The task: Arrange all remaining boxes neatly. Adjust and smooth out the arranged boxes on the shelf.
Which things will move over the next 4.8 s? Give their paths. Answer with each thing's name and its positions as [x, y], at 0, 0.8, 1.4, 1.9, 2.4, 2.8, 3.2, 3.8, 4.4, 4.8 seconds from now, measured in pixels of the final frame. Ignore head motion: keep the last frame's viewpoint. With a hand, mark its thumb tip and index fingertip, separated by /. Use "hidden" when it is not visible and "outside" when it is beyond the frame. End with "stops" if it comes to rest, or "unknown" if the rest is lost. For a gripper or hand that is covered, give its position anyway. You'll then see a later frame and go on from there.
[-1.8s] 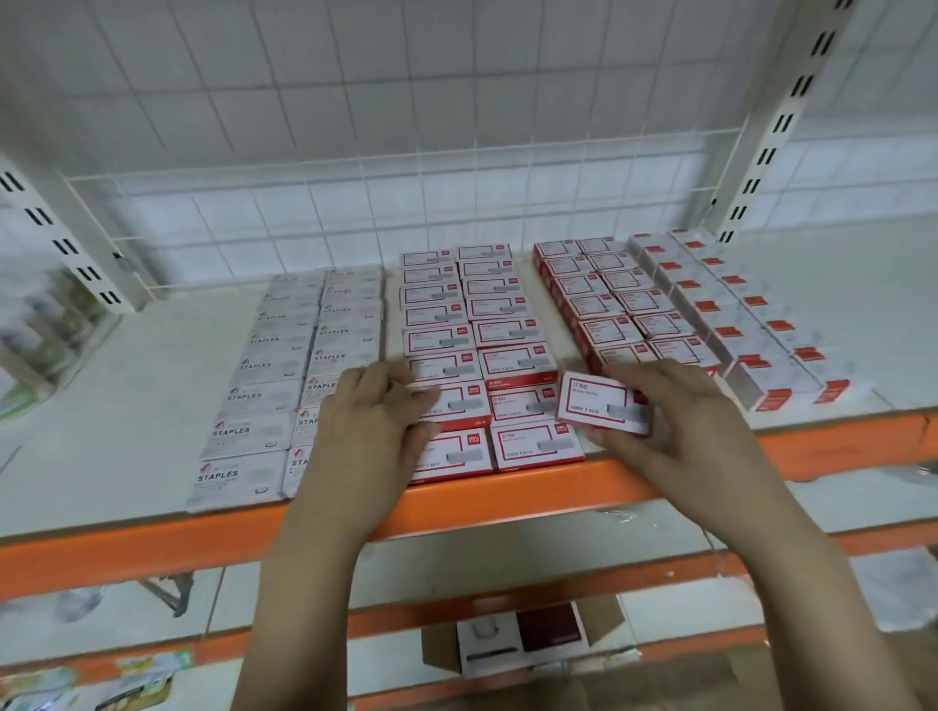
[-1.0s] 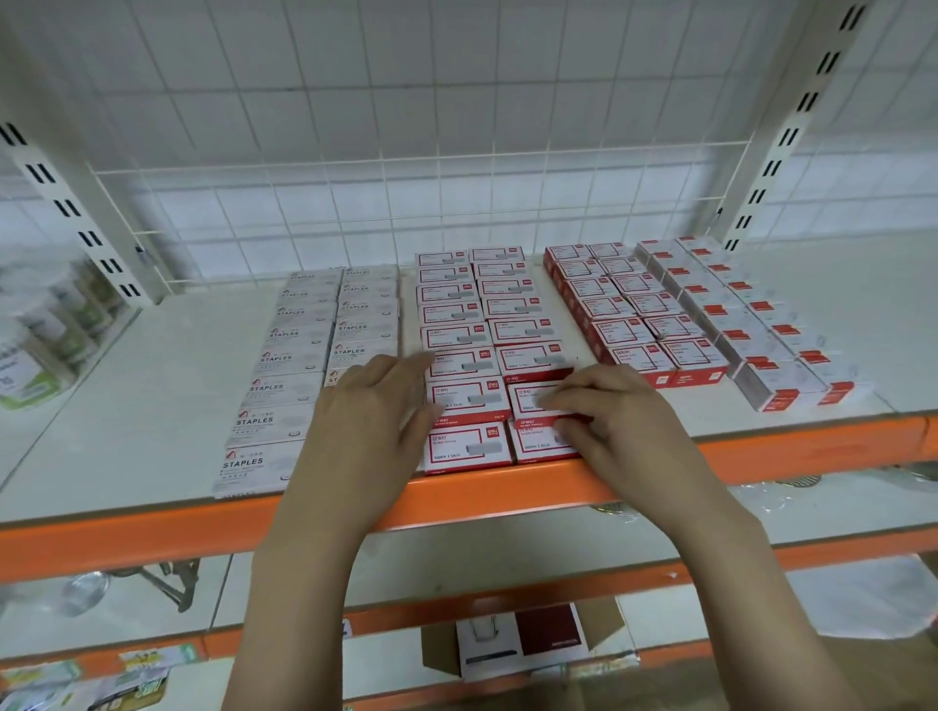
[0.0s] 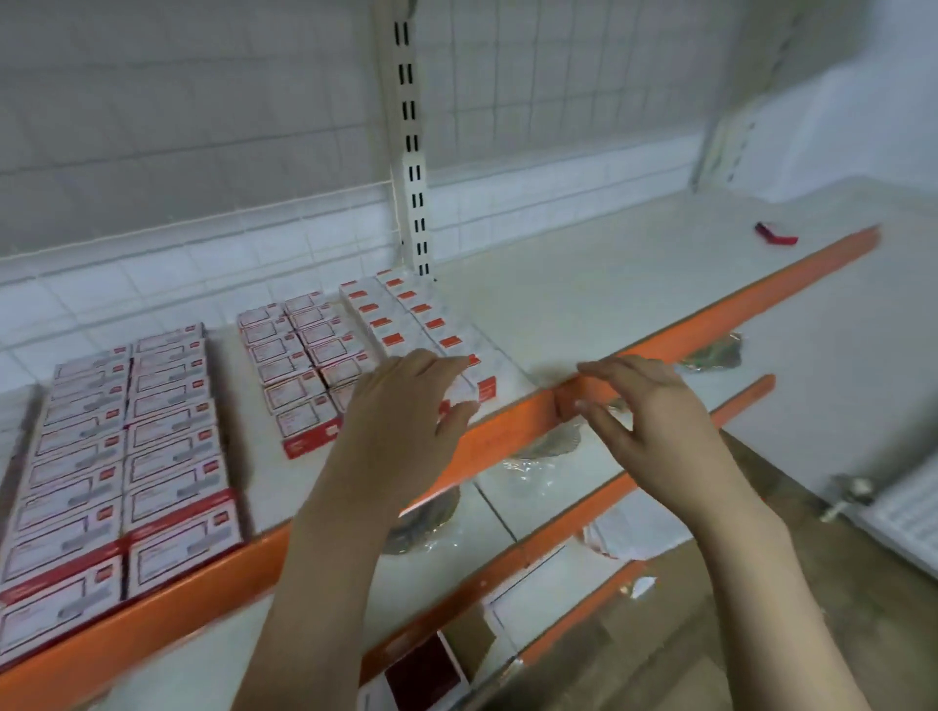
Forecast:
red and white staple box: [775, 233] [775, 233] [775, 233] [776, 229] [790, 216] [719, 248] [520, 299] [434, 355] [298, 372] [101, 483]
left hand: [479, 389]/[473, 343] [773, 291]/[758, 269] [802, 247]/[776, 230] [803, 229]/[753, 224] [802, 219]/[780, 203] [741, 247]/[709, 233] [538, 311]/[512, 281] [456, 367]/[426, 340] [297, 397]/[278, 358] [49, 534]/[61, 465]
right hand: [583, 409]/[577, 374] [844, 320]/[843, 296] [879, 274]/[881, 257] [884, 250]/[877, 233] [834, 239]/[825, 220] [759, 260]/[743, 231] [640, 300]/[622, 271] [535, 321]/[513, 292] [425, 329]/[404, 300] [283, 420]/[274, 392]

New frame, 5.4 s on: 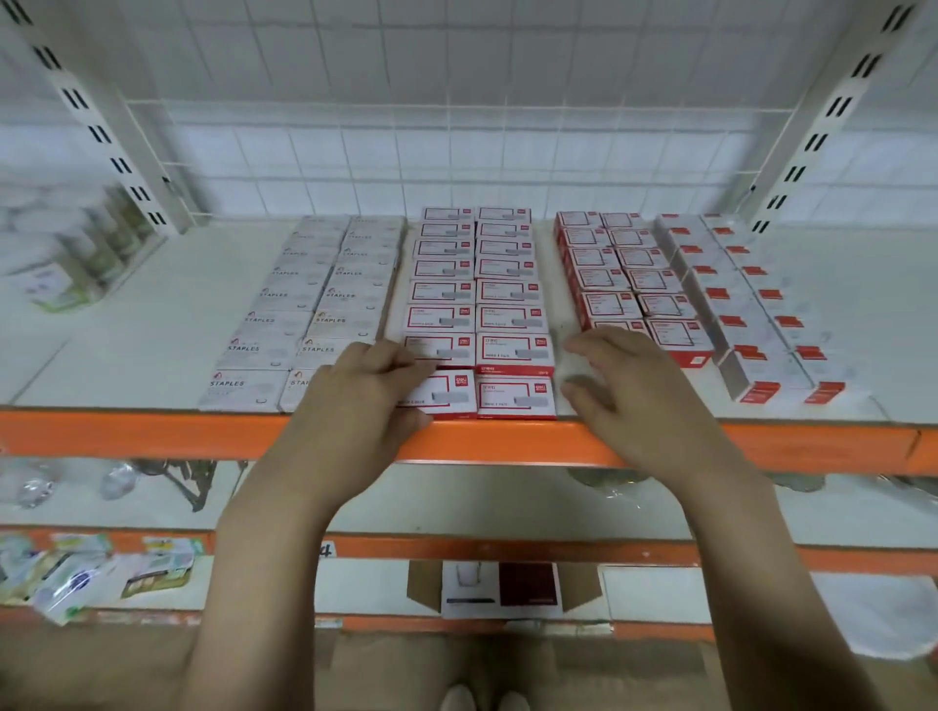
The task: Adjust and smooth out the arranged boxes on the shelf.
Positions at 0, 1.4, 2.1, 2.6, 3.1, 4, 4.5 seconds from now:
red and white staple box: [437, 391] hidden [413, 389] stops
left hand: [421, 416]/[433, 364] [555, 339]/[555, 302] [727, 200]/[705, 193] [721, 236]/[684, 219] [720, 236]/[688, 221] [736, 250]/[704, 225] [753, 276]/[719, 243]
right hand: [569, 385]/[564, 347] [603, 361]/[603, 314] [764, 225]/[753, 204] [741, 240]/[728, 214] [736, 243]/[725, 215] [757, 256]/[738, 230] [758, 273]/[737, 244]

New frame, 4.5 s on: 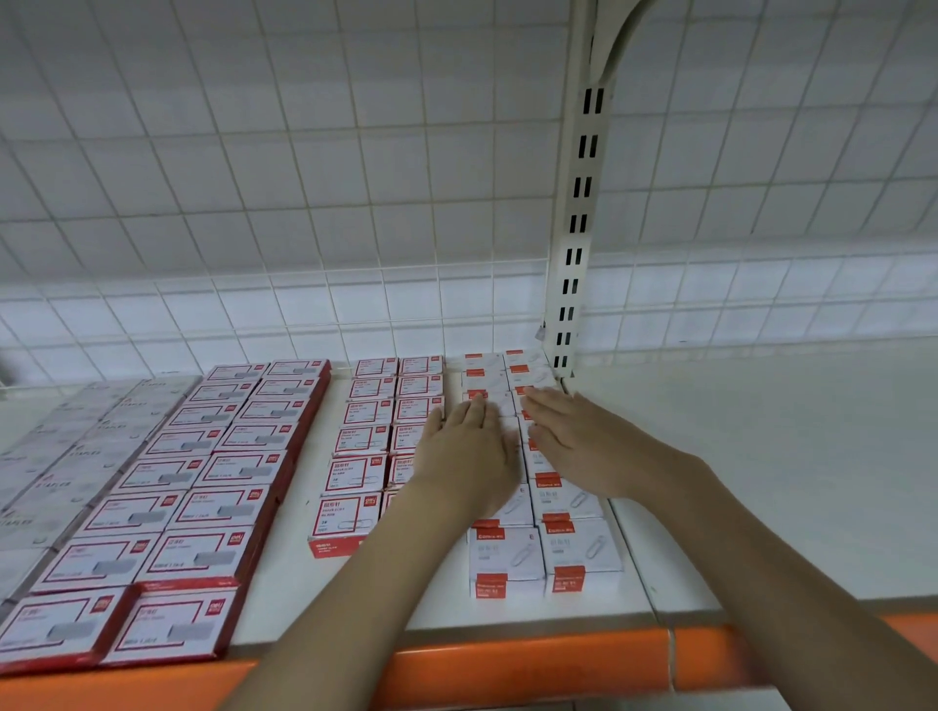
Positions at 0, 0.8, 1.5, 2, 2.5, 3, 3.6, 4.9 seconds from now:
left hand: [514, 425]/[494, 388] [514, 425]/[492, 390] [519, 459]/[501, 412] [523, 474]/[506, 421] [528, 493]/[508, 438] [533, 506]/[511, 441] [537, 533]/[513, 463] [360, 367]/[362, 336]
right hand: [526, 421]/[515, 387] [526, 425]/[516, 391] [533, 457]/[519, 414] [540, 465]/[528, 414] [541, 493]/[523, 440] [549, 493]/[536, 433] [556, 536]/[544, 464] [413, 367]/[420, 353]

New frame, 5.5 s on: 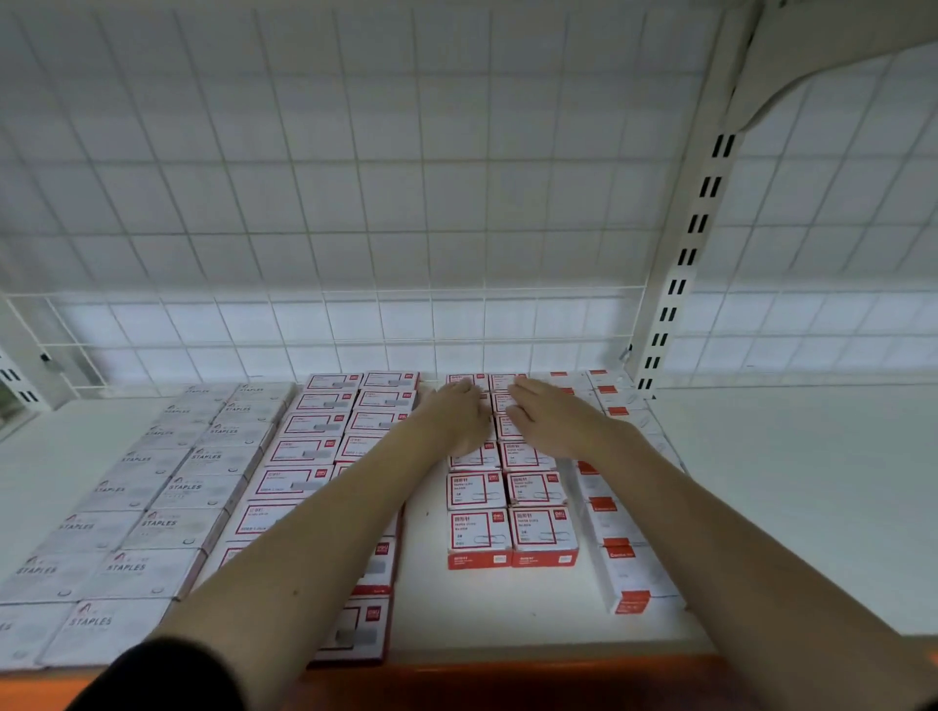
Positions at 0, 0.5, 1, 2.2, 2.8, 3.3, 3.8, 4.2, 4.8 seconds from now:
left hand: [481, 404]/[470, 405] [484, 401]/[476, 389] [494, 425]/[483, 395] [491, 449]/[480, 406] [501, 489]/[493, 441] [499, 488]/[490, 438] [504, 523]/[500, 464] [503, 518]/[501, 462] [478, 550]/[500, 480]
right hand: [509, 406]/[510, 388] [508, 402]/[506, 383] [509, 425]/[505, 397] [510, 448]/[504, 408] [516, 486]/[500, 444] [515, 487]/[502, 440] [522, 519]/[504, 466] [517, 517]/[504, 464] [532, 549]/[519, 478]

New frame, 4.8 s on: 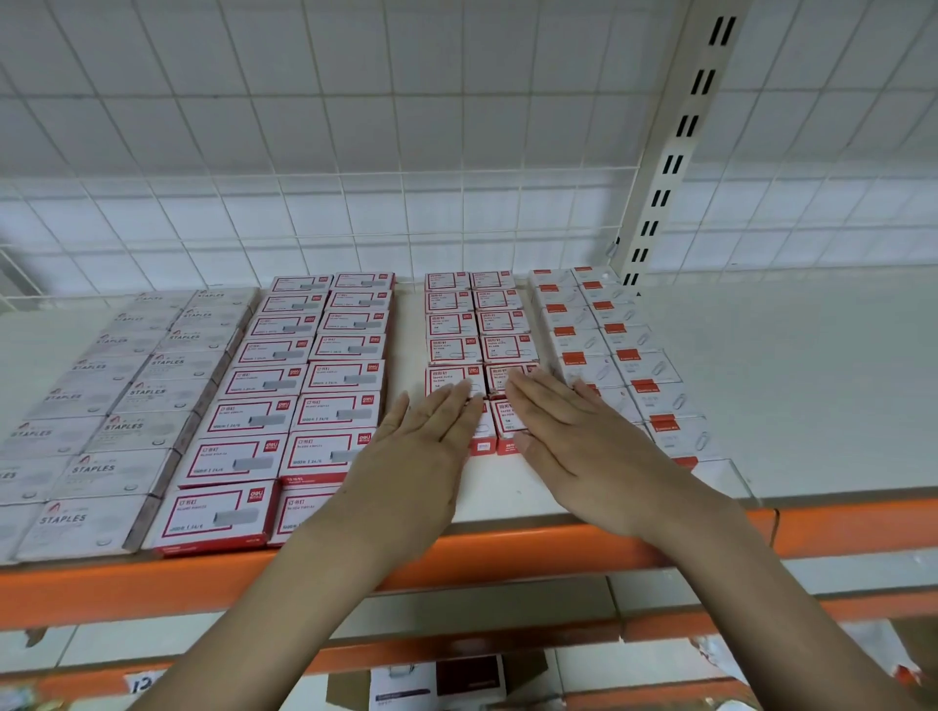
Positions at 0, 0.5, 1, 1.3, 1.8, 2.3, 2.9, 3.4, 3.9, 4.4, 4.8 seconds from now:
left hand: [462, 437]/[484, 368] [442, 439]/[487, 364] [465, 434]/[485, 371] [413, 377]/[425, 315] [290, 299]/[296, 272] [311, 302]/[313, 280] [310, 301]/[317, 275] [301, 310]/[306, 280] [303, 311]/[306, 279] [279, 299]/[276, 270] [276, 301]/[281, 276]
right hand: [517, 429]/[503, 367] [507, 424]/[500, 363] [509, 417]/[495, 360] [475, 376]/[461, 323] [349, 307]/[378, 304] [340, 294]/[363, 275] [339, 298]/[353, 270] [332, 320]/[342, 290] [331, 295]/[346, 265] [355, 288]/[371, 277] [371, 293]/[392, 288]

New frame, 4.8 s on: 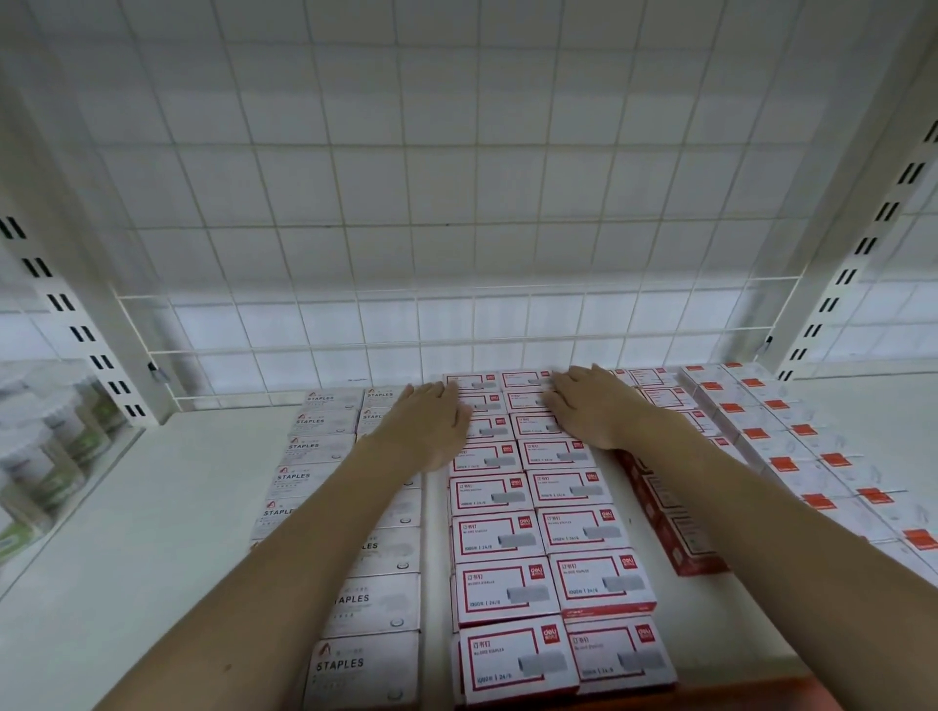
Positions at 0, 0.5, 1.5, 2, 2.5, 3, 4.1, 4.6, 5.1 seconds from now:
left hand: [465, 404]/[453, 376] [464, 409]/[445, 376] [483, 421]/[453, 388] [479, 422]/[452, 397] [500, 454]/[465, 413] [500, 456]/[460, 416] [524, 488]/[498, 439] [490, 461]/[448, 421] [493, 459]/[453, 421]
right hand: [547, 393]/[550, 385] [541, 395]/[546, 365] [553, 414]/[557, 411] [544, 415]/[558, 405] [534, 453]/[536, 410] [533, 456]/[531, 414] [532, 492]/[525, 441] [551, 457]/[551, 411] [547, 459]/[548, 415]

